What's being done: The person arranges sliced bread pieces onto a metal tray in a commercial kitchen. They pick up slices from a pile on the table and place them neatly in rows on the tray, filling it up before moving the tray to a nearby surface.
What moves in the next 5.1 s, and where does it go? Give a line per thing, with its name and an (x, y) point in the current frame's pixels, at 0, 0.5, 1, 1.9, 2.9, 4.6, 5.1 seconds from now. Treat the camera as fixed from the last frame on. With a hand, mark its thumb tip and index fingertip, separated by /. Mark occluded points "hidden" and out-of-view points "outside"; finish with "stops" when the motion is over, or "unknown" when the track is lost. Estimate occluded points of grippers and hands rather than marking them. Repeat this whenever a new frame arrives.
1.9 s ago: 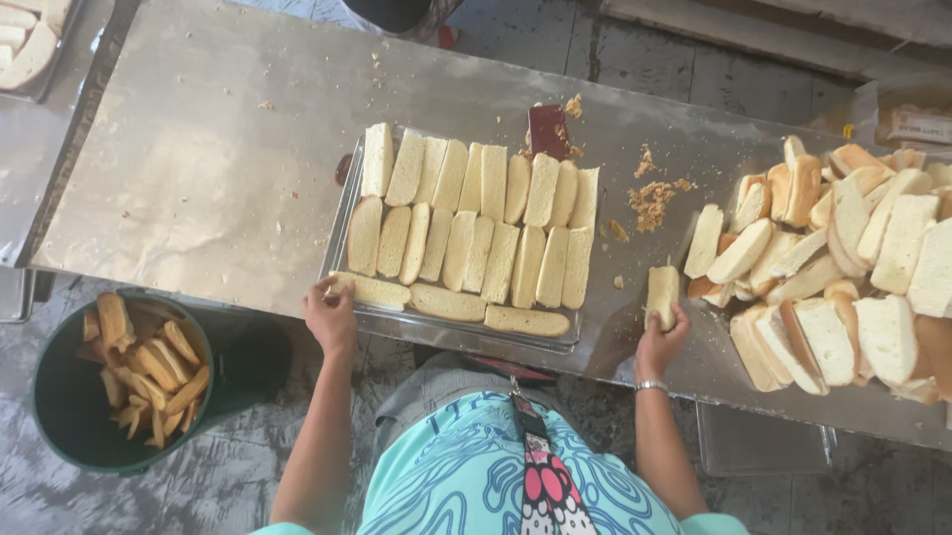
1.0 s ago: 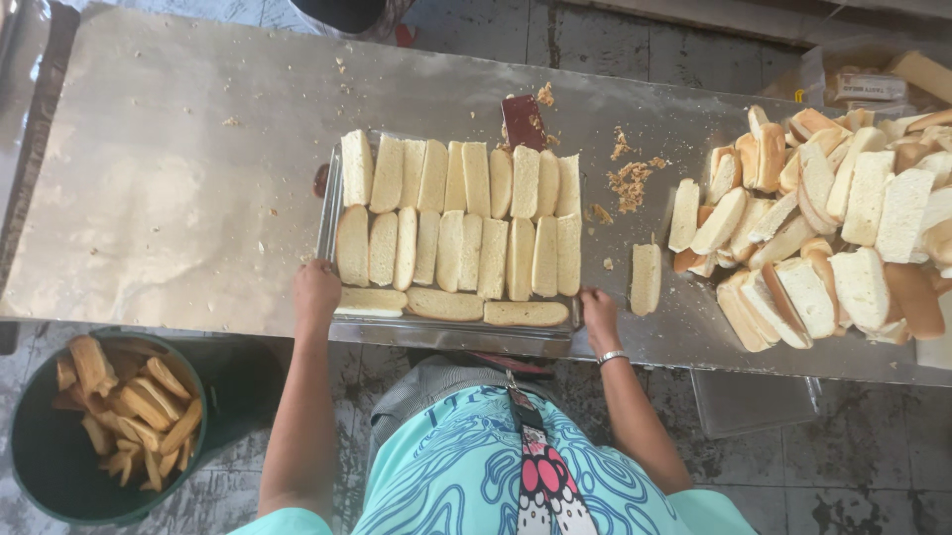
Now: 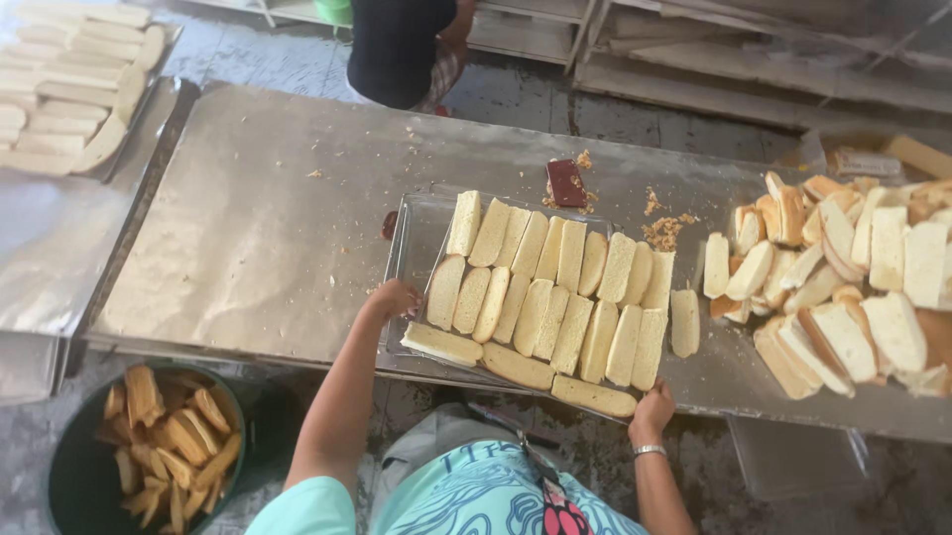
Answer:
metal tray filled with bread slices: (543, 305) (400, 314) (178, 355) (169, 253) stops
dark red scraper: (565, 183) (565, 183) (565, 183) (565, 183) (578, 177) (394, 209) (552, 259)
metal baking tray: (424, 238) (424, 238) (424, 238) (424, 238) (424, 238) (494, 280) (489, 285)
left hand: (417, 302)/(420, 300) (277, 396)/(281, 392) (62, 450)/(80, 446) (46, 298)/outside (583, 180)/(543, 170) (410, 217)/(381, 186) (551, 260)/(547, 246)
right hand: (660, 372)/(645, 366) (582, 314)/(545, 313) (355, 304)/(363, 338) (358, 312)/(364, 315) (726, 520)/(718, 519) (562, 362)/(605, 318) (561, 359)/(604, 315)

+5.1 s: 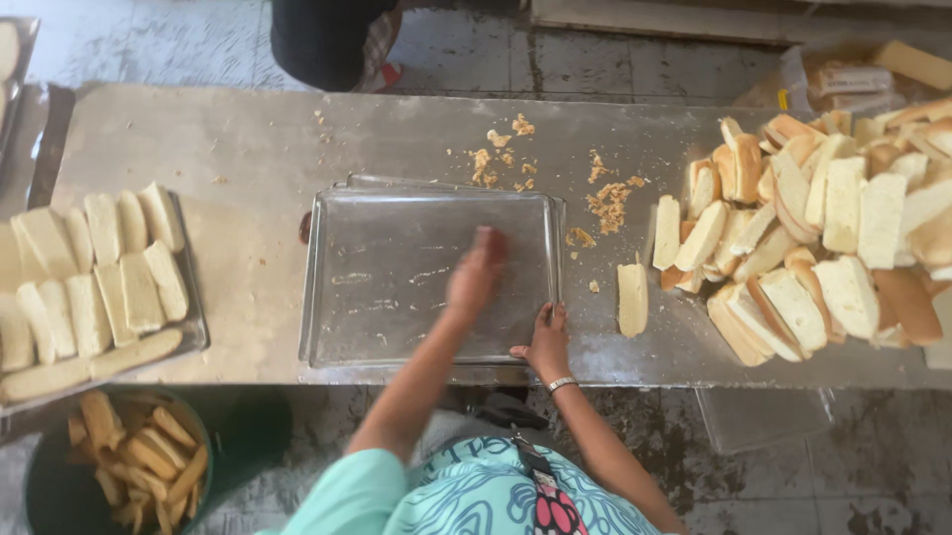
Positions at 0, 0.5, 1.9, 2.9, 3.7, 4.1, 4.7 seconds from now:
dark red scraper: (491, 250) (494, 243) (373, 313) (473, 255) (516, 297) (613, 230) (610, 233)
bread slice: (632, 299) (632, 299) (632, 299) (632, 299) (632, 299) (632, 299) (743, 306)
left hand: (488, 251)/(486, 235) (495, 249)/(477, 224) (383, 306)/(385, 317) (470, 255)/(471, 239) (515, 297)/(499, 265) (666, 274)/(648, 239) (777, 337)/(762, 309)
right hand: (510, 349)/(552, 300) (512, 353)/(554, 306) (522, 345)/(550, 301) (557, 339)/(549, 319) (574, 361)/(572, 352) (737, 358)/(755, 346) (873, 299)/(887, 288)

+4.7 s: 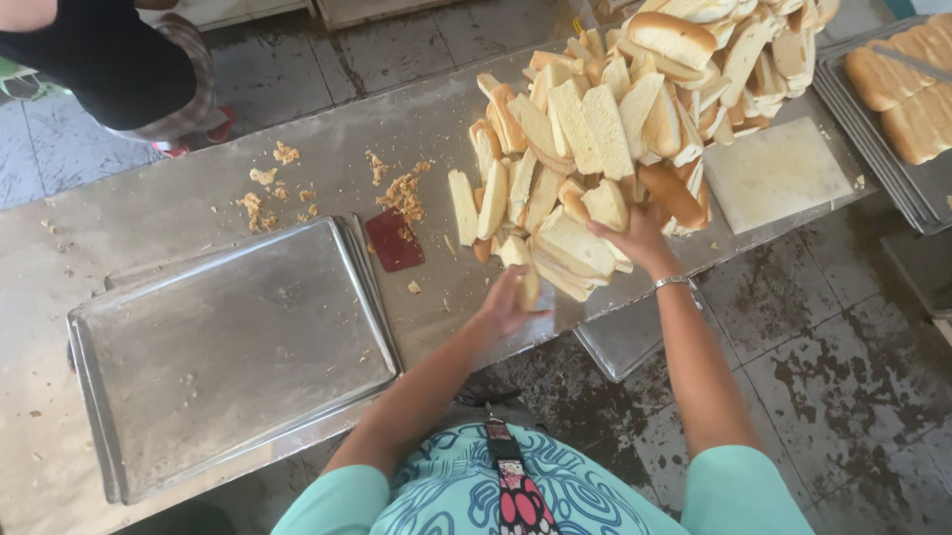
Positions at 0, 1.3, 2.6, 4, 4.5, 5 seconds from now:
bunch of bread slices: (583, 238) (395, 320) (130, 403) (94, 404) stops
bread slice: hidden hidden (306, 270) (285, 246) (285, 255) (285, 255)
bread slice: hidden hidden (283, 399) (283, 399) (283, 399) (269, 340)
left hand: (536, 297)/(527, 271) (353, 318)/(383, 307) (213, 342)/(160, 318) (238, 261)/(213, 250) (226, 289)/(220, 279) (224, 366)/(230, 346)
right hand: (589, 234)/(610, 213) (408, 322)/(420, 282) (289, 266)/(313, 248) (264, 257)/(271, 234) (243, 283)/(242, 249) (243, 286)/(244, 249)

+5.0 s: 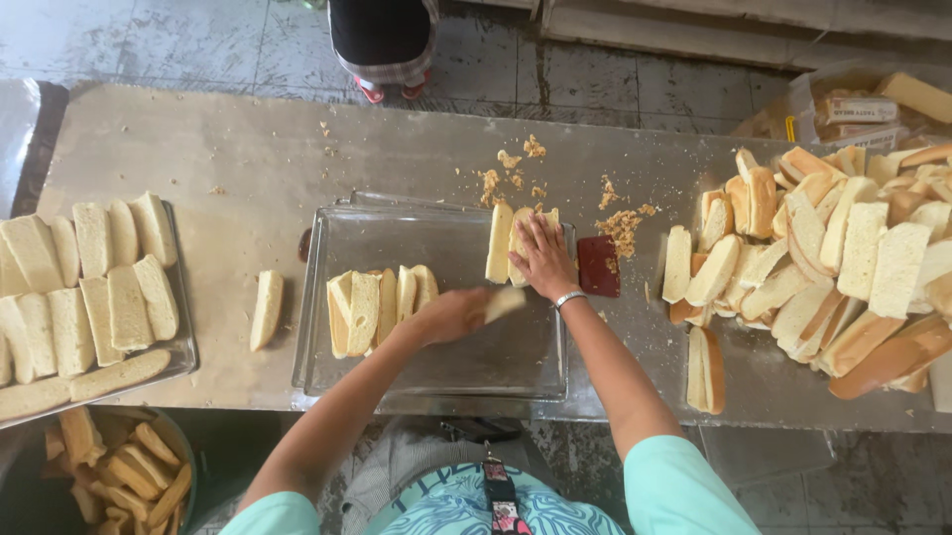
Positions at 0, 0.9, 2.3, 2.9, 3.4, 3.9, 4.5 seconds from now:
bread slice: (495, 306) (481, 251) (476, 232) stops
bread slice: hidden hidden (405, 316) (399, 316) (425, 248) (412, 232) (423, 241)
bread slice: hidden hidden hidden hidden (369, 262) (369, 262) (390, 253)
left hand: (479, 318)/(485, 302) (504, 210)/(502, 201) (444, 250)/(431, 241) (408, 292)/(411, 268) (438, 249)/(420, 221) (412, 227)/(404, 204) (400, 265)/(415, 237)
right hand: (510, 253)/(519, 219) (512, 251)/(522, 217) (448, 258)/(447, 229) stops

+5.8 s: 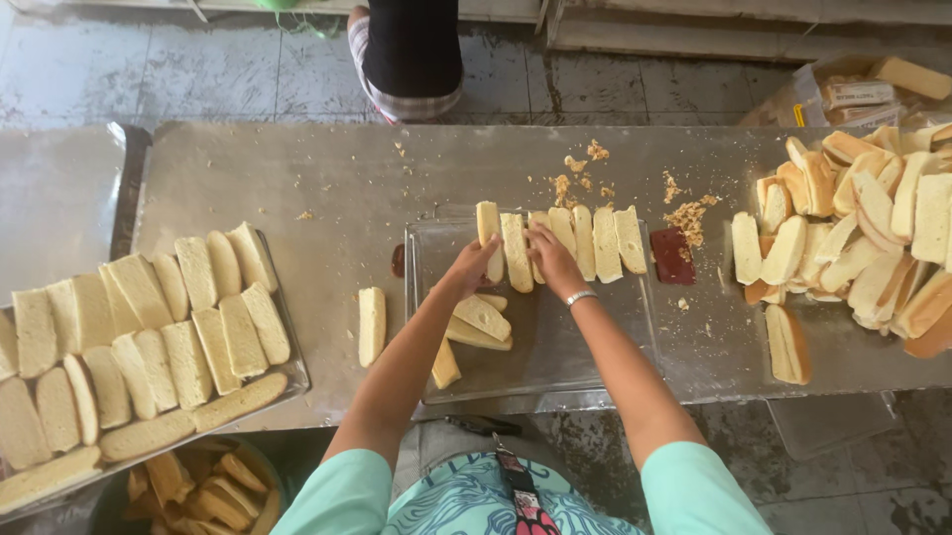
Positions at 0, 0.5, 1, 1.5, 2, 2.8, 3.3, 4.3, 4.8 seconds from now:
bread slice: (482, 317) (482, 317) (482, 317) (474, 285) (464, 239) (466, 249) (457, 250) stops
bread slice: (370, 325) (370, 325) (370, 325) (370, 325) (370, 325) (370, 325) (366, 330) (420, 255) (421, 251)
left hand: (495, 236)/(500, 244) (496, 239)/(488, 239) (510, 257)/(492, 245) (462, 291)/(459, 261) (469, 241)/(450, 233) (491, 251)/(484, 225) (410, 270)/(403, 257) (419, 253)/(401, 241) (419, 250)/(401, 239)
right hand: (534, 252)/(528, 234) (522, 256)/(525, 229) (524, 255)/(517, 233) (501, 261)/(493, 248) (495, 267)/(489, 236) (504, 249)/(503, 223) (483, 257)/(485, 224) (462, 261)/(470, 229) (455, 280)/(465, 238)

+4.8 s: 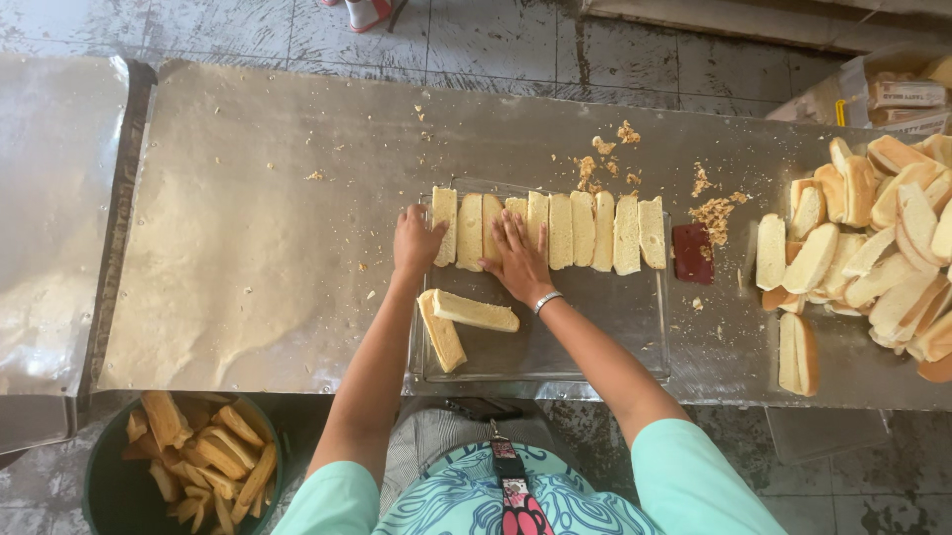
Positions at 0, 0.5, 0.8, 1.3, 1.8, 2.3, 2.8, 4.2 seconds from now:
bread slice: (476, 312) (476, 312) (489, 310) (639, 319) (642, 297) (645, 297) (644, 294) (651, 289)
bread slice: (440, 331) (440, 331) (464, 331) (504, 337) (663, 331) (710, 328) (707, 319) (734, 328)
left hand: (444, 227)/(426, 213) (428, 232)/(410, 227) (455, 328)/(439, 286) (510, 328)/(492, 284) (655, 309)/(634, 291) (708, 359)/(684, 314) (698, 346)/(679, 310) (733, 331)/(699, 308)
right hand: (478, 263)/(493, 220) (462, 288)/(469, 256) (501, 332)/(500, 302) (642, 331)/(667, 325) (681, 306)/(704, 285) (696, 320)/(707, 290) (693, 324)/(701, 292) (717, 317)/(704, 297)

